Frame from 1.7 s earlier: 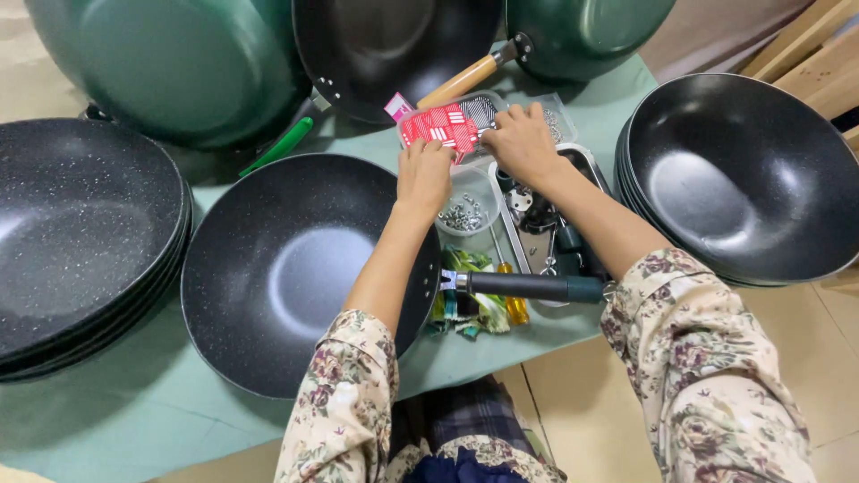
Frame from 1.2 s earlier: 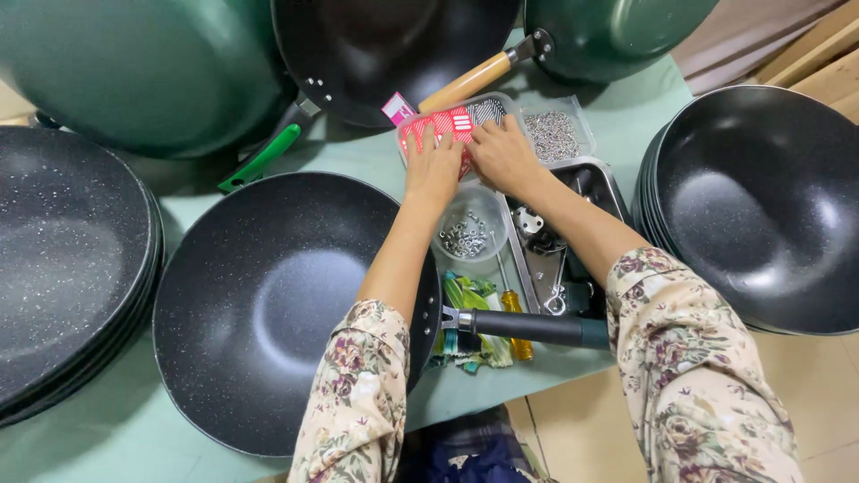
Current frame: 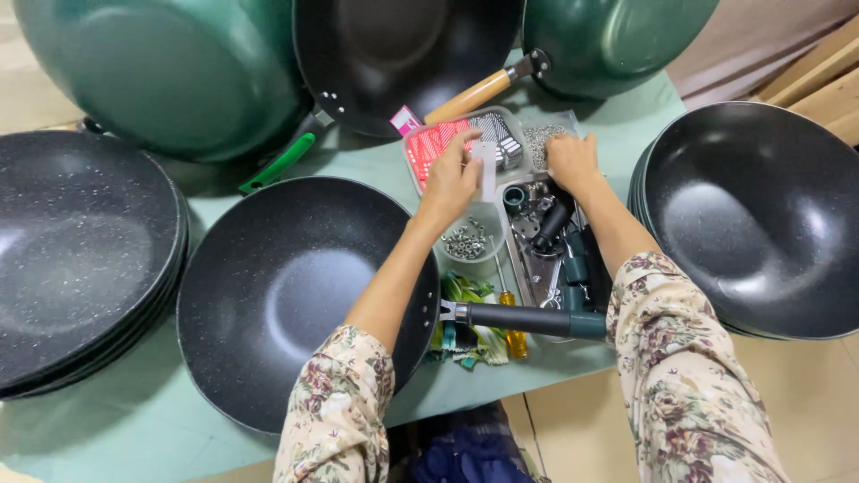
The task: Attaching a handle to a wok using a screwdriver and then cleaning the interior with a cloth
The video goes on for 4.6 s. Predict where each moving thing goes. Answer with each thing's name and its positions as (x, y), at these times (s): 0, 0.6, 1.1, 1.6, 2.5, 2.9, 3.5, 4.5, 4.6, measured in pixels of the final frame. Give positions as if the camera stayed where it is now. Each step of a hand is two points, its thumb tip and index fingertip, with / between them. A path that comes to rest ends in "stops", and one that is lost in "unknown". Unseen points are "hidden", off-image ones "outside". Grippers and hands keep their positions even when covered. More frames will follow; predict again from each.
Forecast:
red and white paper tag: (485, 170) (504, 201) (477, 299) (424, 381) (426, 435) (411, 453) (413, 482) outside outside
small metal ball chain: hidden hidden (535, 270) (475, 377) (466, 431) (431, 454) (419, 457) (436, 465) (437, 465)
left hand: (477, 160)/(481, 133) (497, 189)/(499, 162) (483, 290)/(500, 253) (459, 374)/(460, 369) (430, 419)/(438, 411) (409, 427)/(426, 401) (427, 437)/(440, 418) (439, 467)/(434, 440) (439, 468)/(434, 443)
right hand: (554, 153)/(550, 154) (580, 120)/(581, 120) (545, 268)/(541, 259) (488, 386)/(484, 374) (474, 438)/(475, 422) (446, 452)/(433, 445) (431, 457)/(425, 454) (440, 469)/(457, 440) (440, 465)/(457, 437)

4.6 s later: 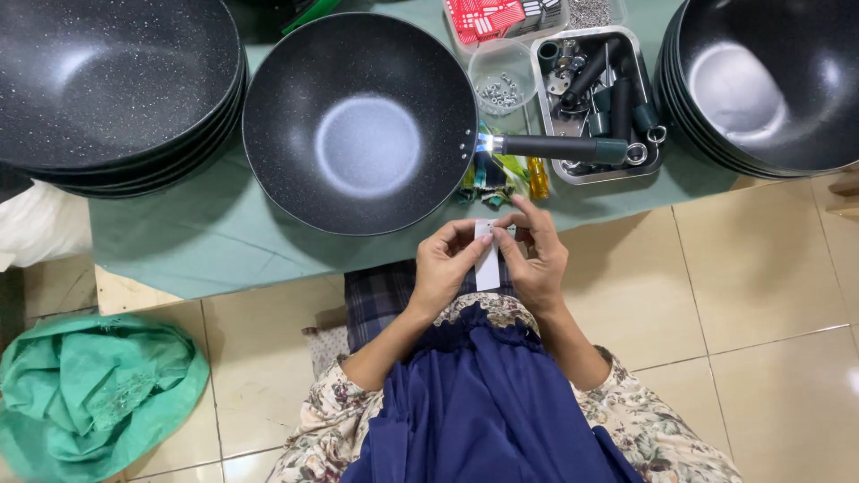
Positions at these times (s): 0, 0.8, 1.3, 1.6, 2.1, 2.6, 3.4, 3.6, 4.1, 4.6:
red and white paper tag: (486, 256) (493, 263) (461, 180) (473, 246) (568, 206) hidden hidden hidden hidden hidden
small metal ball chain: (491, 232) (486, 232) (482, 214) (511, 208) (574, 204) (612, 168) hidden hidden hidden hidden
left hand: (491, 239)/(486, 224) (482, 236)/(485, 227) (464, 213)/(465, 210) (484, 204)/(485, 204) (569, 197)/(562, 191) (603, 162)/(596, 163) (602, 171)/(594, 172) stops
right hand: (496, 230)/(515, 198) (488, 236)/(511, 204) (497, 223)/(494, 215) (536, 214)/(535, 213) (584, 203)/(590, 209) (623, 163)/(623, 151) (617, 151)/(620, 137) (616, 150)/(634, 130) (613, 155)/(632, 138) (621, 152)/(626, 139)

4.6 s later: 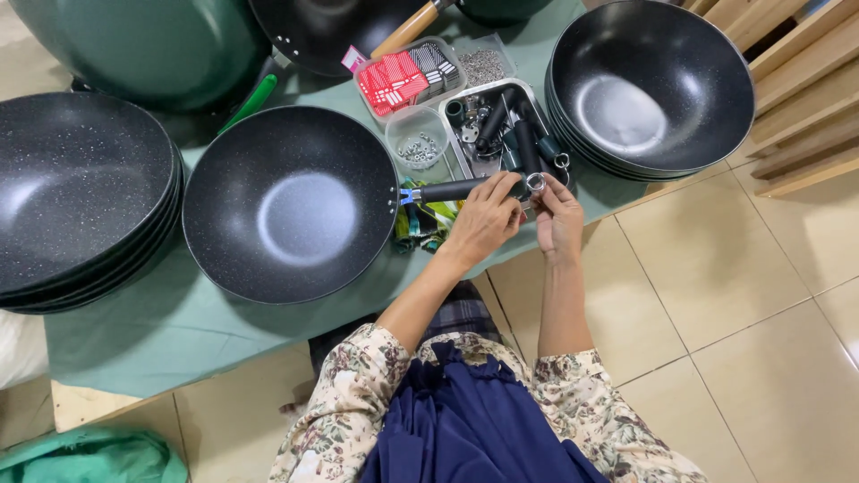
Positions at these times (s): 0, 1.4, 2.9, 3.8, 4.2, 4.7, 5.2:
left hand: (518, 210)/(510, 211) (515, 210)/(509, 208) (502, 250)/(497, 249) (529, 200)/(529, 197) (528, 193)/(537, 169) (536, 197)/(544, 175) (535, 197)/(534, 193)
right hand: (543, 186)/(545, 175) (546, 200)/(557, 170) (544, 250)/(548, 241) (536, 199)/(538, 191) (537, 194)/(567, 175) (539, 193)/(574, 170) (541, 196)/(569, 176)

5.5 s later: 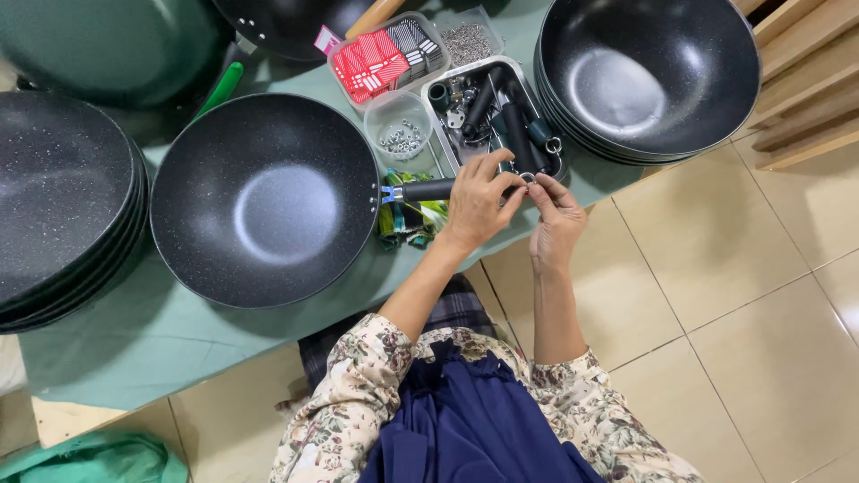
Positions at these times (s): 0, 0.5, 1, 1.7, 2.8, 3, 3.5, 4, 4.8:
green patterned cloth: (409, 215) (409, 215) (409, 215) (409, 215) (409, 215) (409, 215) (408, 210) (408, 248) (470, 180)
left hand: (524, 188)/(519, 184) (523, 186)/(517, 185) (523, 187)/(516, 187) (521, 187)/(514, 188) (500, 194)/(496, 187) (453, 211)/(455, 203) (387, 260)/(386, 243) (388, 246)/(382, 242) (392, 193)/(416, 195)
right hand: (533, 183)/(542, 175) (529, 185)/(535, 179) (529, 187)/(532, 181) (530, 185)/(528, 185) (539, 184)/(535, 177) (504, 208)/(498, 203) (393, 233)/(393, 205) (432, 240)/(414, 232) (459, 207)/(459, 173)

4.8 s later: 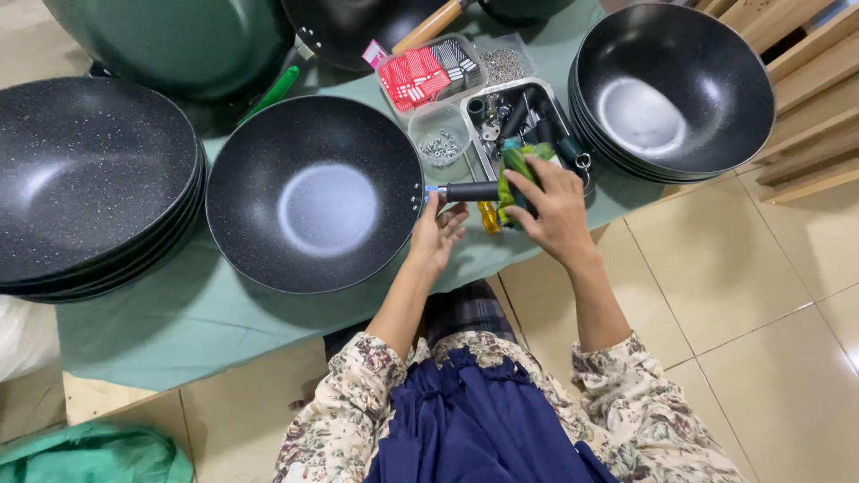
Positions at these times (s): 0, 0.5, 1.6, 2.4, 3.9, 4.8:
green patterned cloth: (521, 177) (469, 190) (531, 184) (533, 182) (302, 202) (370, 206)
left hand: (432, 192)/(452, 197) (432, 193)/(447, 199) (433, 195)/(449, 200) (431, 195)/(452, 197) (259, 263)/(229, 248) (251, 265)/(224, 251)
right hand: (502, 205)/(506, 172) (457, 204)/(430, 176) (516, 210)/(486, 172) (520, 202)/(495, 169) (293, 253)/(313, 233) (378, 238)/(364, 236)

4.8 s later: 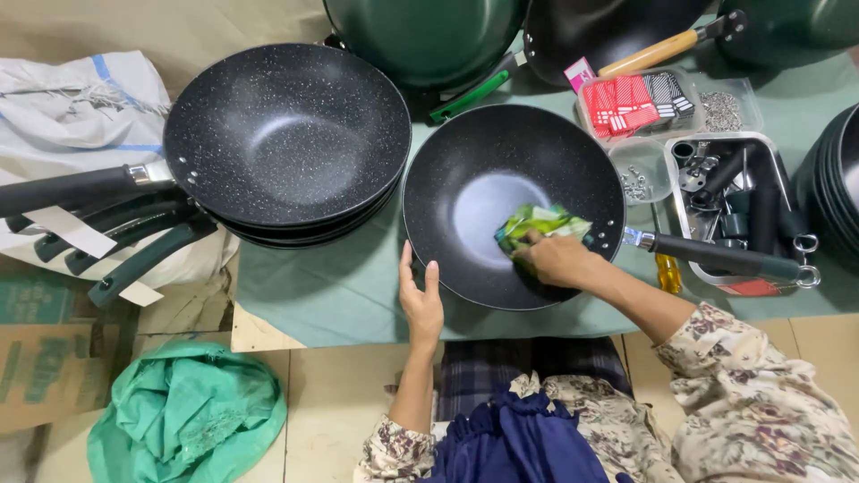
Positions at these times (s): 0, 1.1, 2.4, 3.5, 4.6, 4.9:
green patterned cloth: (537, 229) (455, 208) (554, 199) (558, 195) (451, 202) (522, 253)
left hand: (432, 263)/(408, 243) (441, 270)/(407, 250) (436, 273)/(406, 252) (429, 268)/(408, 254) (432, 272)/(415, 258) (434, 274)/(414, 259)
right hand: (538, 265)/(519, 256) (469, 246)/(433, 226) (559, 224)/(548, 211) (554, 222)/(555, 211) (437, 252)/(430, 217) (521, 291)/(519, 274)

